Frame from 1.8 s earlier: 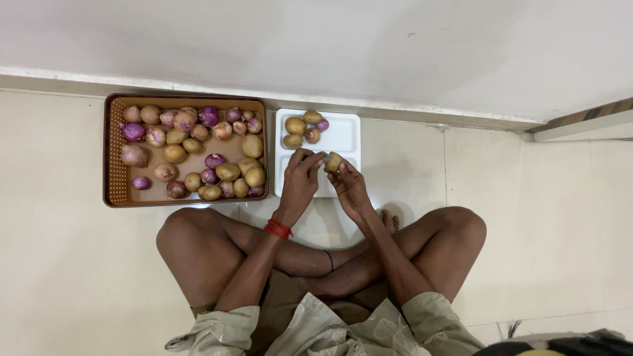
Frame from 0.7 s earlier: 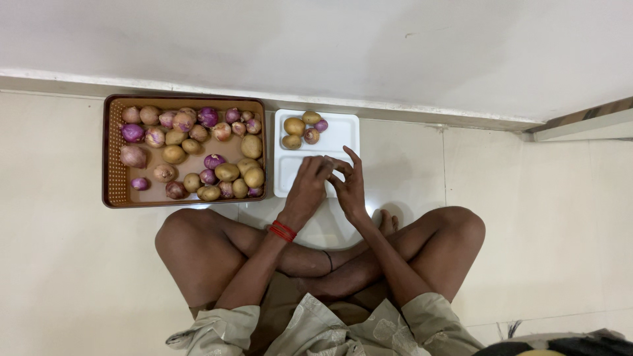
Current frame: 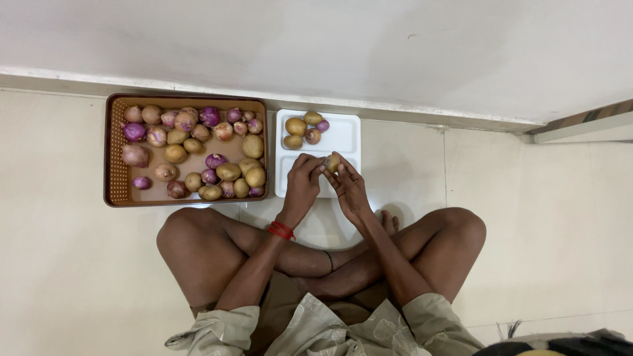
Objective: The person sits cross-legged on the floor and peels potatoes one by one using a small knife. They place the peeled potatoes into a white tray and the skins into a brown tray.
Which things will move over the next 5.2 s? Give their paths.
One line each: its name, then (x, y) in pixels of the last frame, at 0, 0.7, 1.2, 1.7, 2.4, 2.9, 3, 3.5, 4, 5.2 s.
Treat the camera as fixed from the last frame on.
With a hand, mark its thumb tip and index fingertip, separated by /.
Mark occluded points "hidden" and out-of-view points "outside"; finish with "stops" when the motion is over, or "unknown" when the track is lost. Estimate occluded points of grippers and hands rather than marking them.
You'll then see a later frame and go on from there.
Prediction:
small yellow-brown potato: (333, 162) (334, 163) (333, 168) (335, 168) (334, 166) (332, 169) (326, 171) (337, 160) (334, 162) (327, 138)
small grey scrubbing pad: (326, 162) (332, 169) (327, 169) (330, 169) (330, 169) (327, 168) (319, 164) (323, 175) (308, 169) (299, 174)
left hand: (321, 167)/(324, 159) (325, 184)/(338, 169) (323, 178)/(331, 167) (319, 185)/(331, 173) (323, 176)/(334, 169) (321, 175)/(332, 167) (317, 164)/(323, 159) (326, 169)/(329, 172) (315, 168)/(311, 164) (300, 169)/(296, 170)
right hand: (341, 167)/(334, 155) (338, 169)/(334, 159) (333, 173)/(329, 160) (329, 176)/(338, 149) (342, 166)/(331, 162) (336, 169)/(328, 160) (335, 171)/(324, 164) (343, 164)/(339, 152) (337, 162)/(336, 155) (328, 143)/(327, 130)

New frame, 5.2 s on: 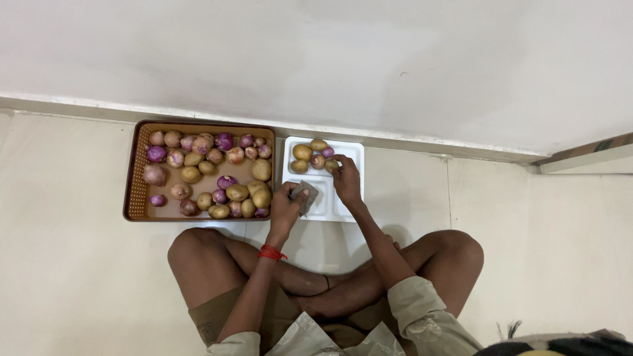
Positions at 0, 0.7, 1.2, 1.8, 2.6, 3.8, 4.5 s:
small grey scrubbing pad: (306, 196) (305, 194) (303, 195) (302, 195) (301, 198) (329, 184) (334, 193)
small pinkish onion: (264, 151) (264, 151) (264, 151) (264, 151) hidden (334, 188) (337, 192)
left hand: (307, 191)/(303, 193) (307, 189)/(304, 190) (303, 190)/(301, 190) (304, 190)/(302, 190) (304, 194)/(302, 191) (327, 189)/(329, 175) (326, 197)/(333, 182)
right hand: (334, 169)/(332, 158) (335, 168)/(333, 160) (324, 157)/(320, 148) (317, 155)/(308, 144) (276, 151)/(264, 142) (338, 190)/(335, 180) (334, 194)/(333, 184)

